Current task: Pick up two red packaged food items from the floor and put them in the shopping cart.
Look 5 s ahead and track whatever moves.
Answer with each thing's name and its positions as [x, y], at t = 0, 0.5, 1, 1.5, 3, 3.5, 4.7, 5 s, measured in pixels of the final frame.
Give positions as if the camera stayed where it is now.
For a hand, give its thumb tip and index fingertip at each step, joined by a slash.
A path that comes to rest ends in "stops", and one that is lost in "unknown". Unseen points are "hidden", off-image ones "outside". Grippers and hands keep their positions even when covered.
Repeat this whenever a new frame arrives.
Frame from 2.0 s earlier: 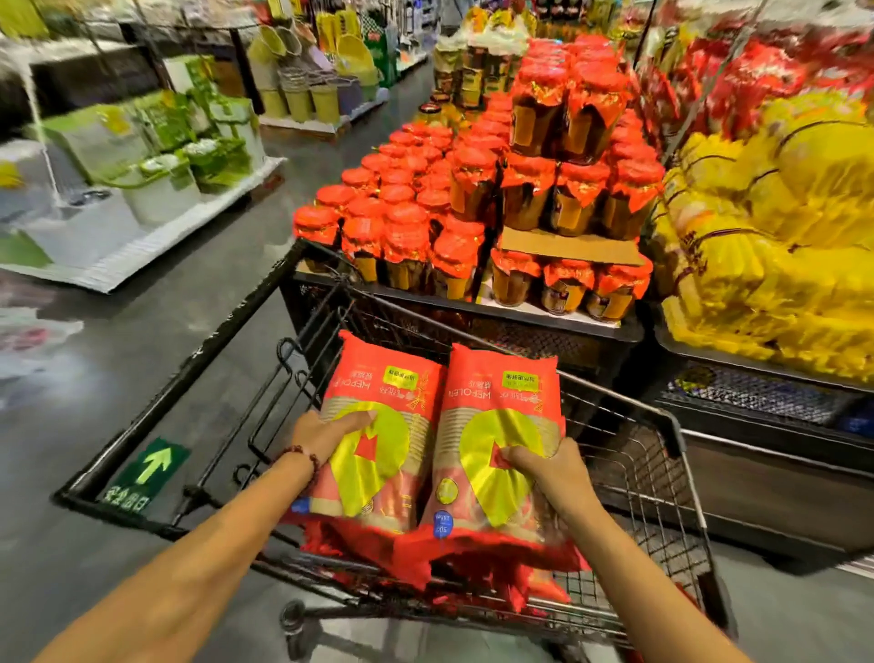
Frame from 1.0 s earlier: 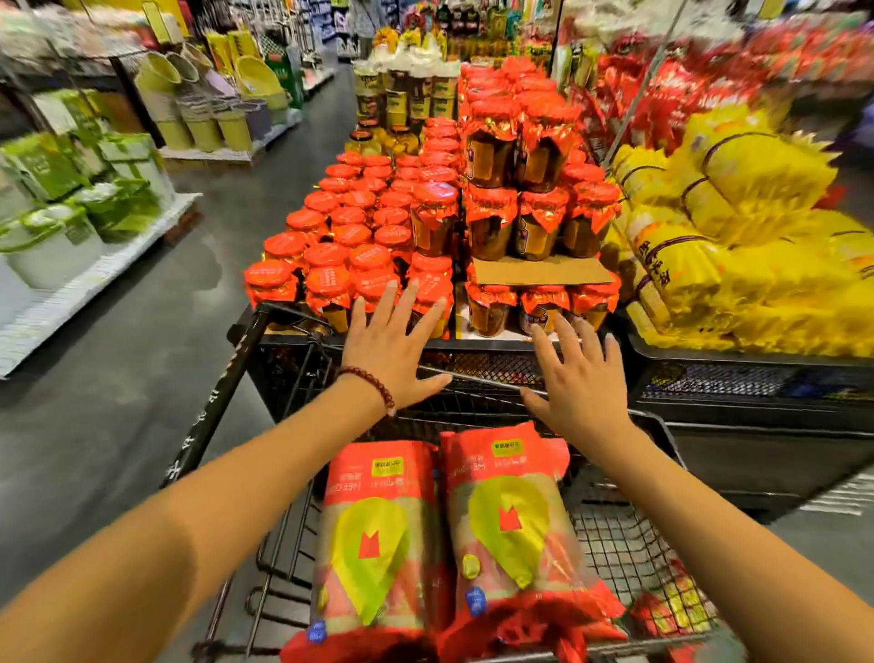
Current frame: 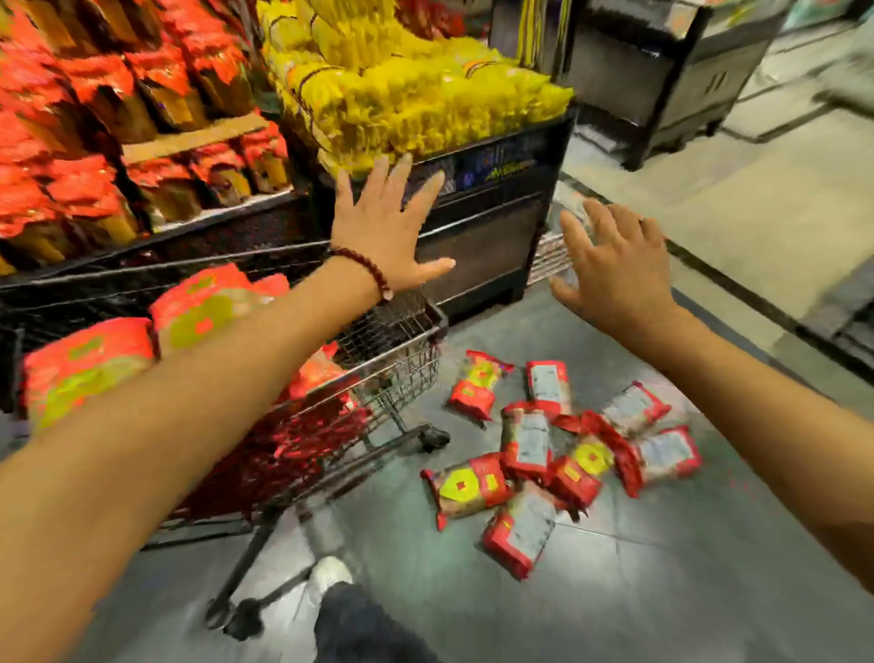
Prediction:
red packet with gold leaf label: [631, 409] [631, 409] [631, 409] [631, 409] [660, 322] [627, 246] [329, 260] [342, 272]
red packet with gold leaf label: [662, 455] [662, 455] [662, 455] [662, 455] [723, 354] [702, 244] [418, 219] [427, 216]
left hand: [455, 260]/[437, 166] [718, 348]/[724, 260] [780, 340]/[789, 283] [675, 388]/[679, 357] [660, 322]/[644, 320] [617, 246]/[583, 250] [329, 257]/[314, 268] [340, 260]/[325, 279]
right hand: [556, 289]/[573, 227] [824, 388]/[864, 330] [843, 391]/[870, 356] [725, 433]/[739, 418] [720, 359]/[734, 359] [687, 248]/[678, 248] [423, 225]/[435, 223] [432, 227]/[442, 224]

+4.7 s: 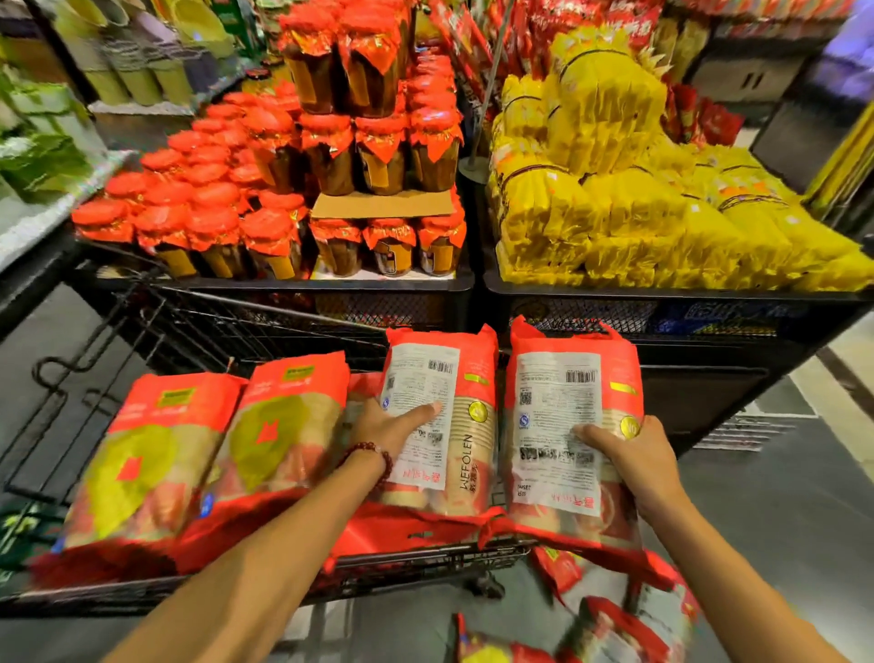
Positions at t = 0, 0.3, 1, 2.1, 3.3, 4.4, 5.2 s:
red packet with gold leaf label: [434, 424] [446, 433] [458, 464] hidden [486, 436] hidden hidden
red packet with gold leaf label: [571, 437] [587, 433] [605, 459] [491, 436] [452, 478] stops
red packet with gold leaf label: [498, 652] [498, 652] [498, 652] [498, 652] [498, 652] [498, 652] outside
left hand: [440, 411]/[419, 409] [452, 412]/[430, 414] [468, 450]/[437, 461] [449, 317]/[426, 247] [484, 308]/[475, 224] outside/[760, 661] outside/[504, 646]
right hand: [576, 434]/[596, 419] [588, 431]/[606, 422] [610, 457]/[616, 450] [492, 422]/[519, 421] [550, 352]/[579, 304] outside outside

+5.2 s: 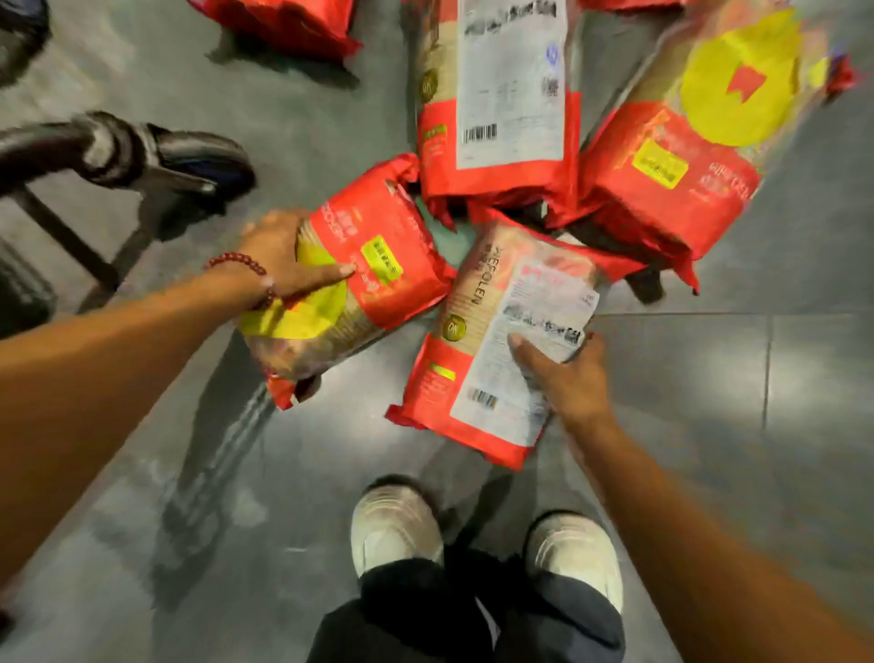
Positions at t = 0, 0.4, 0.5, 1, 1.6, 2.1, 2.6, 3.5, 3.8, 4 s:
red packet with gold leaf label: [341, 273] [336, 394] [304, 419] hidden hidden hidden hidden hidden hidden hidden
red packet with gold leaf label: [505, 335] [525, 419] [552, 455] hidden hidden hidden hidden hidden hidden hidden
left hand: [366, 270]/[320, 235] [332, 380]/[320, 358] [275, 412]/[273, 375] unknown
right hand: [504, 350]/[530, 333] [513, 440]/[554, 396] [551, 482]/[600, 400] unknown

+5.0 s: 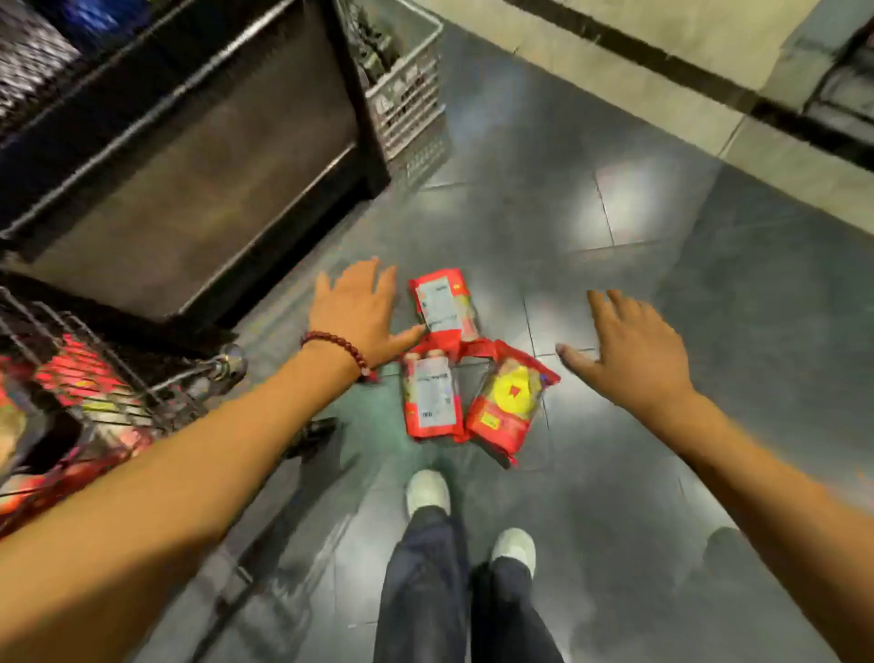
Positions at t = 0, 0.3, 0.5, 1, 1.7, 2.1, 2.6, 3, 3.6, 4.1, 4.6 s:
red packet with gold leaf label: [432, 392] [432, 392] [432, 388] [435, 402] [166, 331] hidden outside outside outside hidden hidden
red packet with gold leaf label: [509, 399] [509, 399] [507, 398] [498, 413] [432, 270] outside outside outside outside outside outside
left hand: [427, 332]/[392, 274] [433, 380]/[404, 363] [432, 384]/[414, 393] [436, 400]/[412, 399] [193, 320]/[167, 307] outside outside outside unknown
right hand: [555, 351]/[589, 305] [522, 413]/[548, 410] [499, 402]/[525, 408] [494, 416]/[518, 411] [432, 256]/[474, 208] outside outside outside outside outside unknown

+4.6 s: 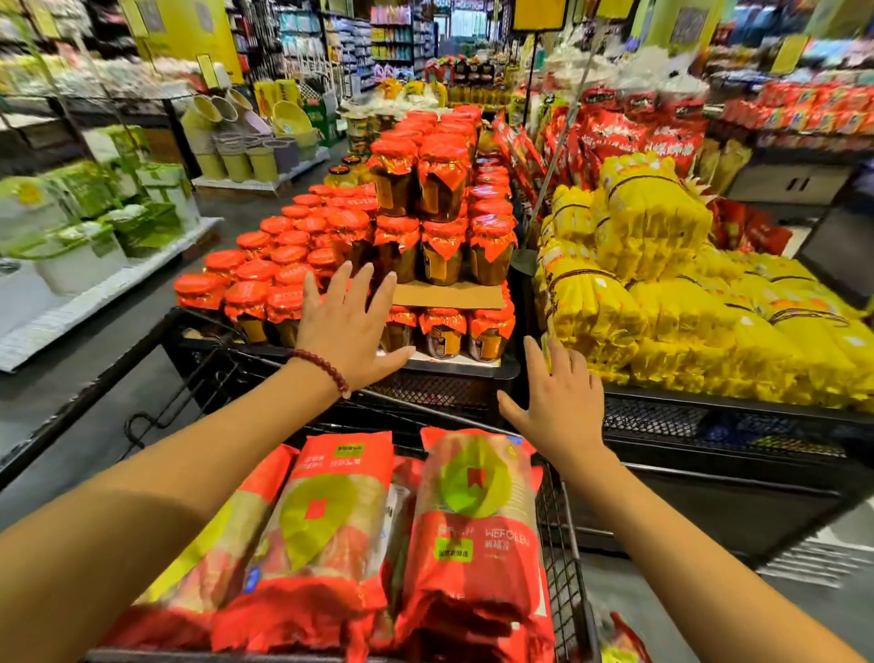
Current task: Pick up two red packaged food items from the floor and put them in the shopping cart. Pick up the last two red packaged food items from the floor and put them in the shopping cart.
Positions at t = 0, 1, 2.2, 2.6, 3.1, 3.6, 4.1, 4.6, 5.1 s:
red packet with gold leaf label: [621, 645] [621, 645] outside outside [811, 662] [794, 550] [394, 550] [181, 498] [184, 488]
red packet with gold leaf label: outside outside outside outside outside outside [615, 533] [353, 464] [317, 466]
left hand: [417, 340]/[391, 263] outside outside/[598, 660] outside [851, 638]/[799, 629] [865, 519]/[765, 516] [411, 514]/[378, 510] [177, 448]/[165, 456] [186, 441]/[183, 456]
right hand: [503, 403]/[537, 351] outside outside outside outside outside [624, 490]/[605, 465] [351, 433]/[372, 419] [333, 438]/[339, 439]

